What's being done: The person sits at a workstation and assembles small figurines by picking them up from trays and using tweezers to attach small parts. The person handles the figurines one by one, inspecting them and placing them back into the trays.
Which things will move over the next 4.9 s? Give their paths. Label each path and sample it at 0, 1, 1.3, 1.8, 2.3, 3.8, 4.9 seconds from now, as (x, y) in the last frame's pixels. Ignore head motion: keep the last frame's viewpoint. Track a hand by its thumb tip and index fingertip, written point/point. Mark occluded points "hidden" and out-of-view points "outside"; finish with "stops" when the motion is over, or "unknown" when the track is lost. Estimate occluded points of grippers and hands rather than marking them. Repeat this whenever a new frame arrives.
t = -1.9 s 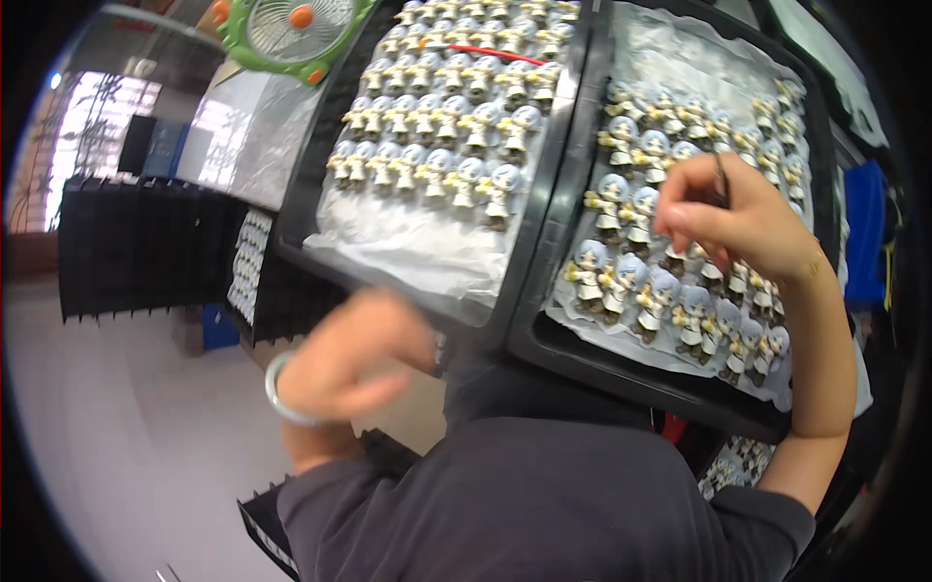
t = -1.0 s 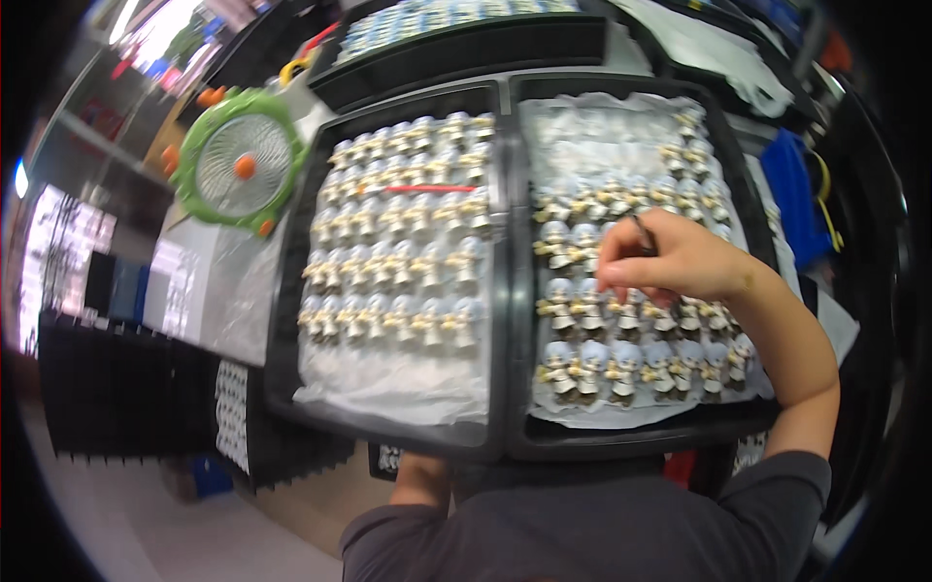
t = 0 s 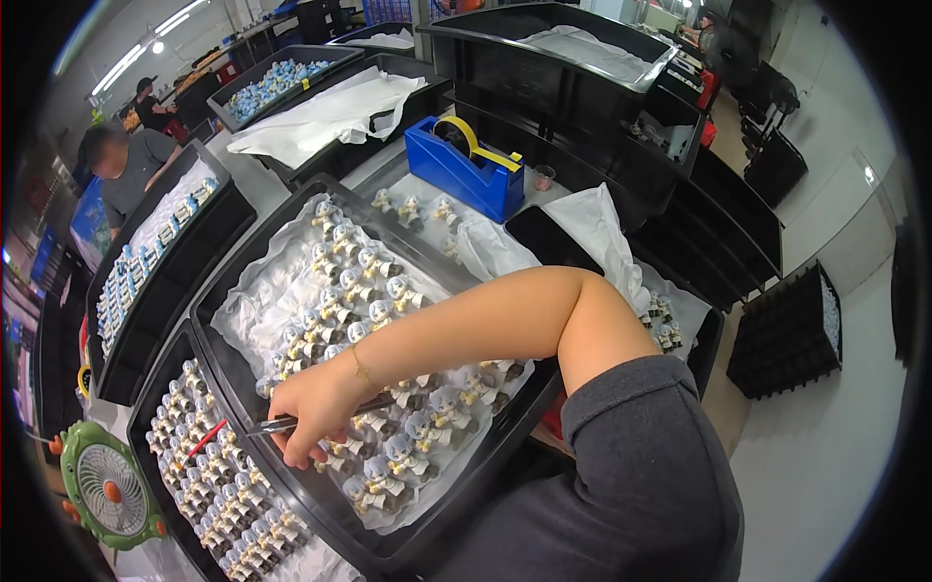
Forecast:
black tweezers: (277, 425) (290, 423) (302, 412) (320, 419) (380, 489) (391, 436) (378, 426)
blue-haired figurine in white dress: (323, 259) (323, 259) (323, 259) (323, 259) (323, 259) (250, 498) outside
left hand: (337, 518)/(324, 510) (350, 545)/(334, 537) (350, 548)/(334, 540) outside/(381, 572) (293, 303)/(286, 296) (278, 511)/(223, 469) outside/(290, 562)
right hand: (296, 466)/(308, 464) (303, 469)/(318, 462) (311, 454)/(326, 446) (325, 463)/(343, 455) (403, 514)/(421, 477) (402, 476)/(413, 451) (395, 461)/(403, 441)

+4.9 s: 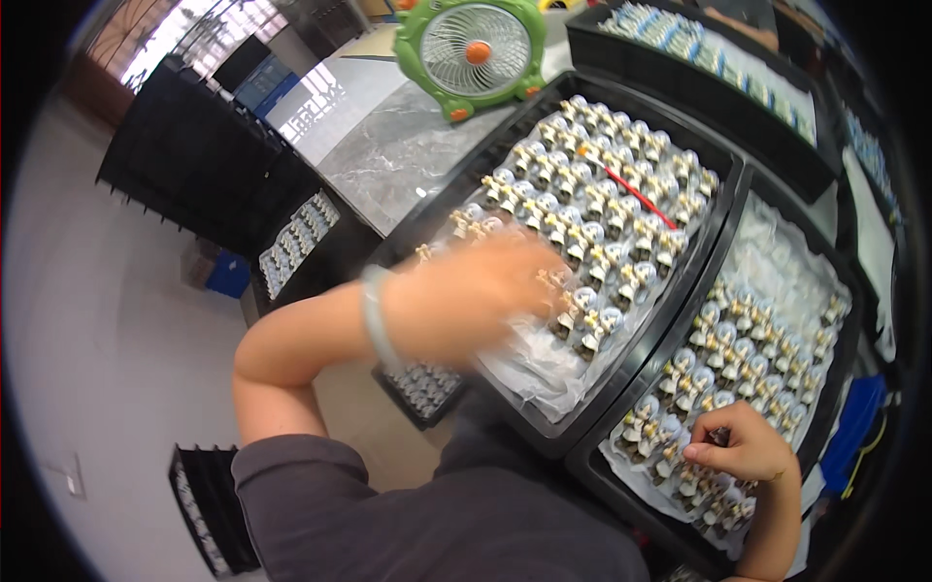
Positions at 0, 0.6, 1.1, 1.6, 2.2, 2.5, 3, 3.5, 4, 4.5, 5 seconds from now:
black tweezers: (718, 435) hidden hidden hidden (738, 415) (737, 420) (703, 417) (672, 413) (694, 422) (705, 430) (705, 435)
blue-haired figurine in white dress: (836, 308) (836, 308) (836, 308) (836, 308) (836, 308) (836, 308) (836, 308) (832, 316) (785, 280) (666, 299) (653, 313)
left hand: (511, 365)/(568, 342) outside outside outside outside outside (740, 499)/(739, 486) (836, 314)/(839, 303) (765, 291)/(783, 237) (622, 336)/(675, 269) (624, 351)/(673, 287)
right hand: (686, 454)/(698, 456) (722, 415)/(725, 419) (717, 420)/(723, 425) (710, 422)/(719, 430) (709, 428)/(717, 434) (706, 431)/(715, 438) (699, 424)/(708, 403) (672, 433)/(683, 422) (687, 439)/(705, 432) (689, 440)/(711, 439) (688, 445)/(709, 441)

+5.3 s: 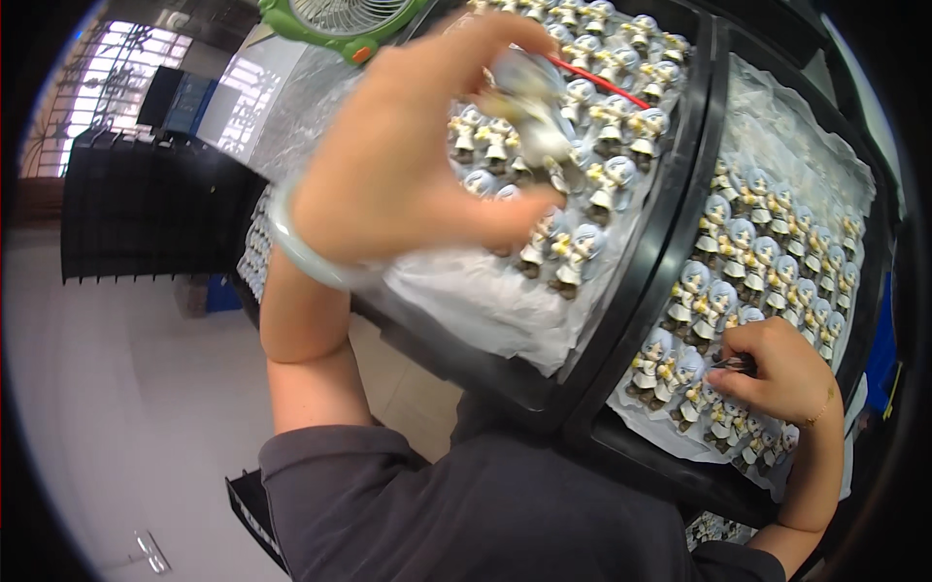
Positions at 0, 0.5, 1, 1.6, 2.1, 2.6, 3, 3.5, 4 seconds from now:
black tweezers: (737, 364) (734, 378) (679, 388) (664, 375) (693, 385) (709, 390) (714, 390) (717, 386) (716, 404)
blue-haired figurine in white dress: (536, 119) (380, 244) stops
blue-haired figurine in white dress: (849, 233) (849, 233) (849, 233) (854, 192) (666, 213) (638, 209) (637, 226) (639, 224) (409, 272)
left hand: (505, 191)/(539, 65) (357, 273)/(390, 218) (672, 163)/(703, 136) (857, 183)/(856, 158) (625, 293)/(698, 124) (601, 245)/(670, 154) (600, 246)/(671, 166) (602, 244)/(677, 170) (392, 300)/(426, 241)
right hand: (717, 384)/(745, 372) (712, 399)/(740, 383) (683, 407)/(703, 385) (669, 396)/(684, 372) (685, 406)/(705, 389) (697, 410)/(719, 395) (697, 411)/(720, 396) (698, 405)/(723, 391) (696, 427)/(720, 409)

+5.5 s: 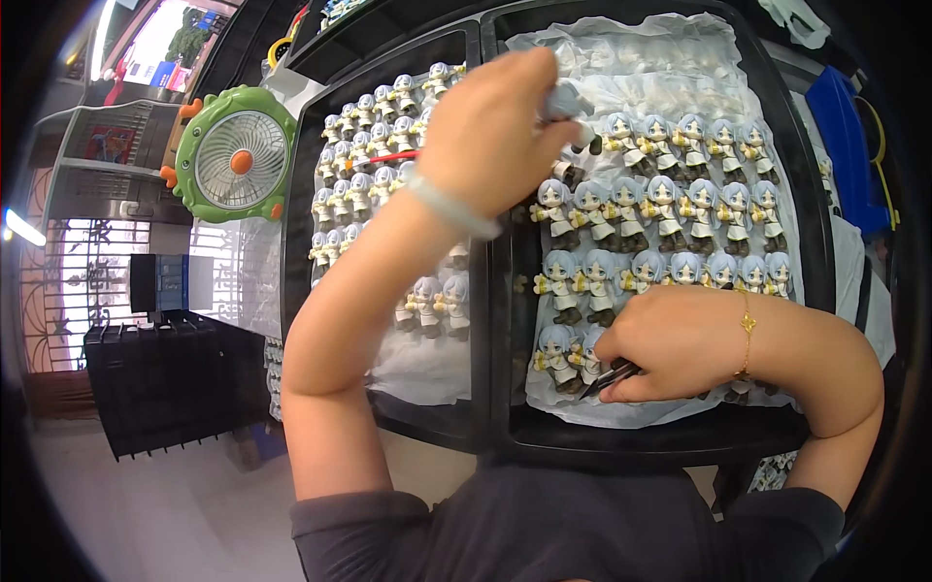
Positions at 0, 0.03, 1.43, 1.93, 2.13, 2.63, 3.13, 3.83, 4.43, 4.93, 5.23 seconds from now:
black tweezers: (613, 375) (616, 377) (643, 360) (645, 357) (657, 352) (650, 350) (627, 360) (621, 374) (636, 363) stops
blue-haired figurine in white dress: (565, 108) (553, 104) (448, 294) (426, 289) (325, 278) (385, 364) (379, 375) hidden hidden hidden hidden
blue-haired figurine in white dress: (582, 138) (582, 138) (582, 138) (582, 138) (582, 138) (582, 138) (549, 174) (465, 268) (478, 273) (491, 277) (494, 283)
left hand: (571, 142)/(547, 104) (556, 142)/(538, 95) (457, 329)/(446, 229) (433, 313)/(425, 224) (353, 319)/(331, 229) (365, 382)/(384, 337) (537, 159)/(541, 144) (457, 323)/(468, 198) (484, 320)/(431, 202) (466, 311)/(460, 212) (484, 325)/(457, 229)
right hand: (607, 400)/(631, 368) (608, 400)/(633, 368) (627, 392)/(654, 363) (632, 387)/(658, 358) (644, 388)/(665, 355) (633, 383)/(658, 353) (615, 387)/(645, 359) (613, 402)/(642, 370) (623, 390)/(653, 360) stops

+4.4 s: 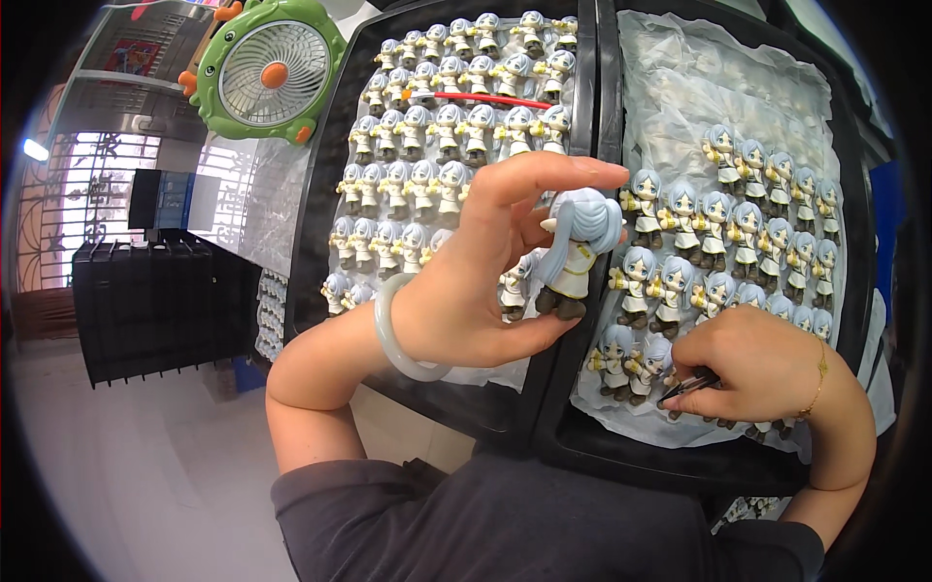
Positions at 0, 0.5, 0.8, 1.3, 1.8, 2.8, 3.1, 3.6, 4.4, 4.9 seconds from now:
black tweezers: (693, 383) (697, 383) (698, 383) (699, 383) (700, 383) (711, 410) (706, 417) (695, 417) (696, 403) (639, 411)
blue-haired figurine in white dress: (574, 253) (575, 260) (571, 266) (585, 284) (577, 275) (599, 328) (603, 334) (604, 339) (444, 334) (455, 339)
left hand: (567, 307)/(587, 160) (544, 292)/(587, 180) (561, 312)/(572, 197) (567, 334)/(587, 221) (534, 311)/(585, 211) (558, 348)/(625, 278) (563, 354)/(625, 282) (564, 345)/(626, 284) (419, 368)/(451, 306) (724, 143)/(716, 116)
right hand: (678, 408)/(707, 383) (680, 410)/(707, 385) (683, 411)/(706, 385) (683, 412)/(705, 386) (683, 409)/(706, 382) (673, 394)/(643, 333) (674, 396)/(636, 339) (670, 400)/(633, 348) (666, 396)/(656, 354) (646, 412)/(659, 381)

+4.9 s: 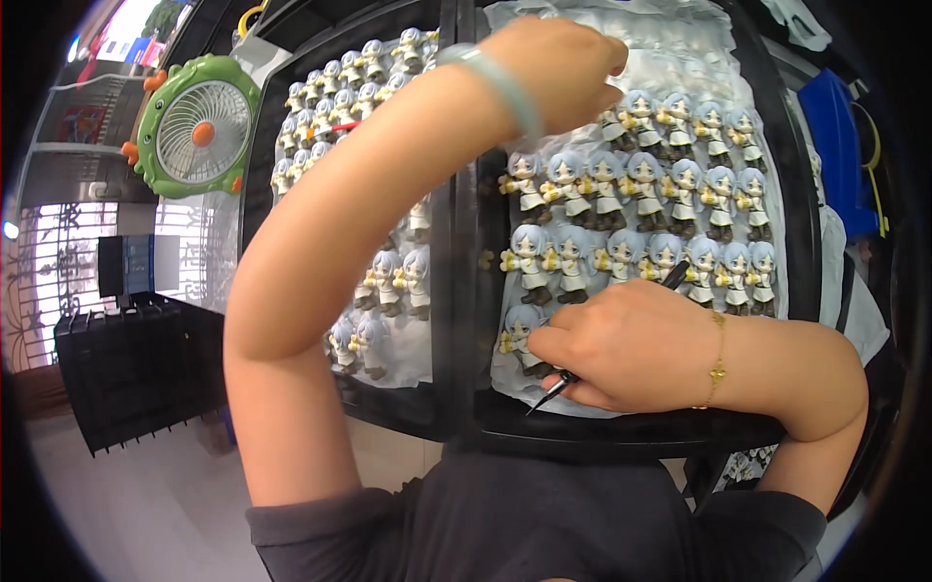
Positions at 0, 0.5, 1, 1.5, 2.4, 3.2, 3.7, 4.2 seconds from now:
black tweezers: (561, 386) (556, 380) (579, 358) (599, 346) (612, 338) stops
blue-haired figurine in white dress: (612, 119) (551, 79) (399, 236) (426, 258) (384, 224) (391, 237) (396, 241) (400, 243)
left hand: (604, 102)/(594, 80) (536, 70)/(556, 38) (422, 336)/(404, 172) (423, 319)/(412, 183) (380, 256)/(406, 186) (385, 271)/(409, 183) (388, 279)/(415, 190) (390, 280)/(421, 194)
right hand: (570, 385)/(575, 352) (568, 379)/(574, 347) (580, 364)/(578, 334) (578, 358)/(582, 328) stops

